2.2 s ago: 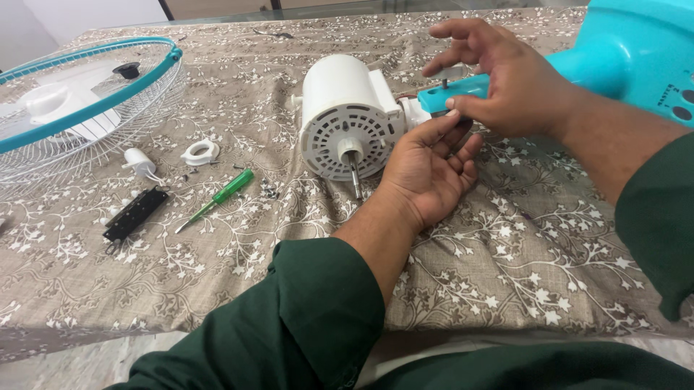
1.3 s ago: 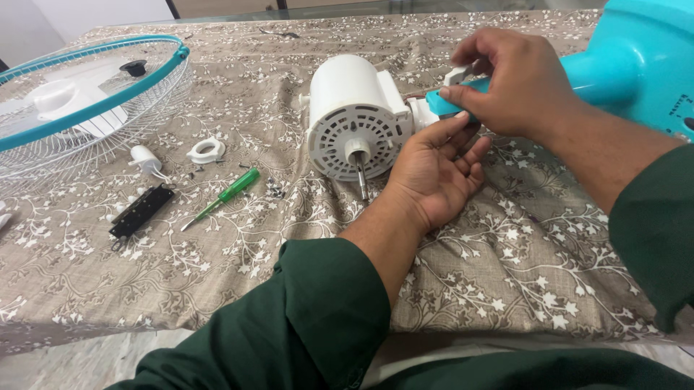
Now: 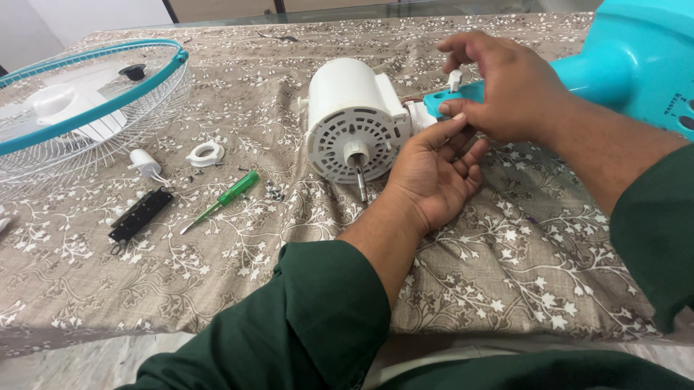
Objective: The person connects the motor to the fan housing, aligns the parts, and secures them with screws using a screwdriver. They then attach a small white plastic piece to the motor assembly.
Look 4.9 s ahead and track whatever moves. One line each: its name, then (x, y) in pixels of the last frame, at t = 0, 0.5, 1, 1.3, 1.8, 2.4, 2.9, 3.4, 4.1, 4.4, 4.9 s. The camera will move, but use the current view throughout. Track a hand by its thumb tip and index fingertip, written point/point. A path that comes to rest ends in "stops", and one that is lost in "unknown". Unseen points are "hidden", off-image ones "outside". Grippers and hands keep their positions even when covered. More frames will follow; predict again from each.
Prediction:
left hand: (458, 118)/(467, 119) (458, 117)/(467, 119) (459, 116)/(465, 118) (460, 116)/(467, 117) (457, 117)/(468, 118) (457, 116)/(466, 118) (457, 117)/(466, 120) (459, 117)/(465, 123) (531, 156)/(508, 155) (391, 161)/(384, 139) (229, 212)/(213, 195)
right hand: (444, 112)/(447, 45) (454, 108)/(465, 57) (457, 112)/(445, 53) (457, 112)/(452, 47) (457, 113)/(441, 45) (455, 114)/(446, 49) (458, 114)/(451, 42) (457, 118)/(446, 48) (451, 91)/(446, 74) (453, 88)/(446, 63) (446, 104)/(460, 81)

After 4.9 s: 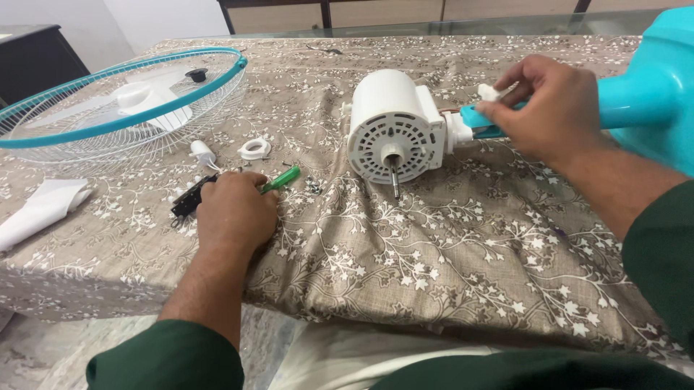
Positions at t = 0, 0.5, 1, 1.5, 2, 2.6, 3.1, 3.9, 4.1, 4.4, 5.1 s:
left hand: (276, 197)/(262, 182) (283, 195)/(263, 181) (351, 113)/(323, 99) (367, 114)/(357, 101) (367, 114)/(358, 104) (365, 113)/(356, 103) stops
right hand: (484, 111)/(499, 91) (472, 127)/(472, 100) (474, 127)/(495, 81) (475, 126)/(480, 90) (477, 129)/(490, 84) (474, 128)/(479, 97) (476, 130)/(500, 99) (476, 129)/(492, 97) (476, 130)/(485, 93) (477, 129)/(503, 96) (479, 130)/(506, 98)

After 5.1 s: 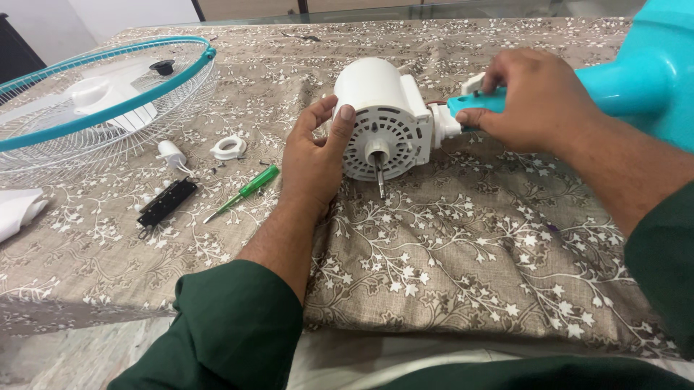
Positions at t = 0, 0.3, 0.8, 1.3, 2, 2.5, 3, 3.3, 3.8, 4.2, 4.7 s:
white plastic wing knob: (473, 83) (484, 85) (468, 84) (473, 82) (473, 83) (480, 85) (484, 86) (477, 82) (478, 79) (478, 79) (488, 68)
right hand: (467, 122)/(494, 87) (464, 122)/(472, 83) (466, 123)/(481, 90) (467, 121)/(489, 86) (467, 122)/(492, 88) (467, 123)/(487, 72) (466, 122)/(474, 85) (470, 116)/(484, 70) (477, 89)/(487, 77) (474, 95)/(500, 91) (490, 128)/(518, 132)

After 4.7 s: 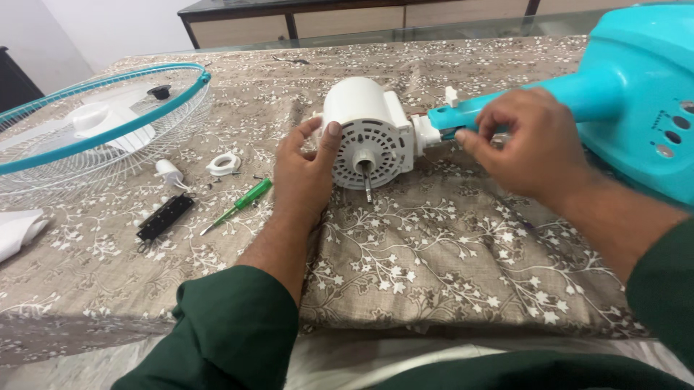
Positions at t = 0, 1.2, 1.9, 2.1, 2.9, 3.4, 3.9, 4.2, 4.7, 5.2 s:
white fan motor: (363, 132) (363, 124) (380, 114) stops
turquoise fan stand: (616, 89) (613, 93) (615, 89) (469, 106) stops
green screwdriver: (241, 204) (241, 204) (241, 204) (241, 204) (241, 204) (241, 204) (220, 194) (197, 175) (196, 174) (253, 193)
small metal screw: hidden hidden hidden hidden hidden (260, 209) (268, 207) (267, 204) (275, 196) (418, 152)
left hand: (335, 127)/(318, 125) (368, 143)/(386, 166) (394, 142)/(398, 166) (381, 162)/(370, 164) (252, 230)/(235, 192) (251, 233)/(229, 194) (242, 228)/(218, 203) (217, 215)/(198, 186) (212, 217)/(197, 185) (242, 209)/(259, 197)
right hand: (463, 139)/(488, 142) (594, 82)/(538, 86) (580, 85)/(546, 94) (526, 112)/(539, 108) (277, 232)/(274, 205) (265, 214)/(273, 203) (271, 213)/(279, 204) (270, 210)/(280, 205) (278, 200)/(278, 194) (428, 164)/(432, 157)

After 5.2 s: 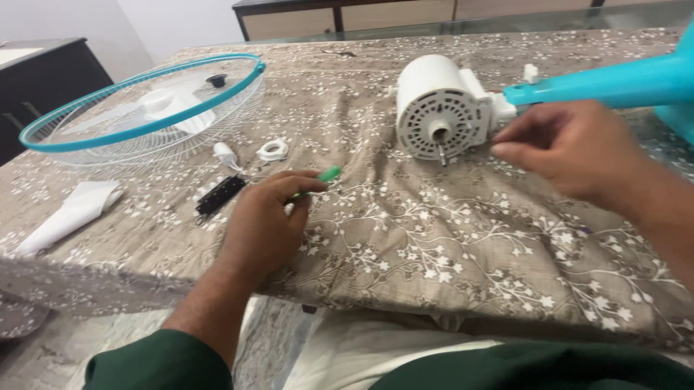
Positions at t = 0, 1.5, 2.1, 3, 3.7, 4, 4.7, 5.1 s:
white fan motor: (438, 107) (438, 107) (442, 100) (436, 91) stops
green screwdriver: (317, 182) (628, 210) (628, 210) hidden hidden hidden hidden hidden
small metal screw: (489, 145) hidden hidden hidden (458, 72) (459, 70) (452, 91) (451, 89)
left hand: (311, 196)/(327, 185) (490, 147)/(508, 133) (446, 123)/(461, 146) (454, 117)/(467, 122) (462, 124)/(473, 123) (461, 125)/(471, 121) (463, 129)/(470, 133) (463, 130)/(471, 130)
right hand: (500, 158)/(503, 151) (621, 155)/(622, 153) (614, 160)/(614, 156) (464, 75)/(470, 67) (463, 76)/(469, 70) (461, 72)/(472, 69) (454, 94)/(459, 92) (454, 94)/(457, 88)

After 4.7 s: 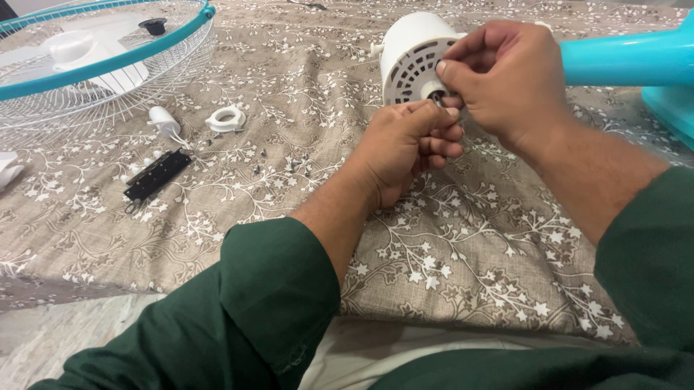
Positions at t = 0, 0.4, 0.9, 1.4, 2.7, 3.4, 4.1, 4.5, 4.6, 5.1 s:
right hand: (443, 65)/(449, 63) (442, 66)/(447, 59) (436, 72)/(442, 68) (437, 69)/(445, 67) (435, 68)/(444, 71) (435, 66)/(470, 56) (436, 63)/(460, 63) (448, 65)/(468, 60) (444, 69)/(465, 62) (442, 61)/(459, 61)

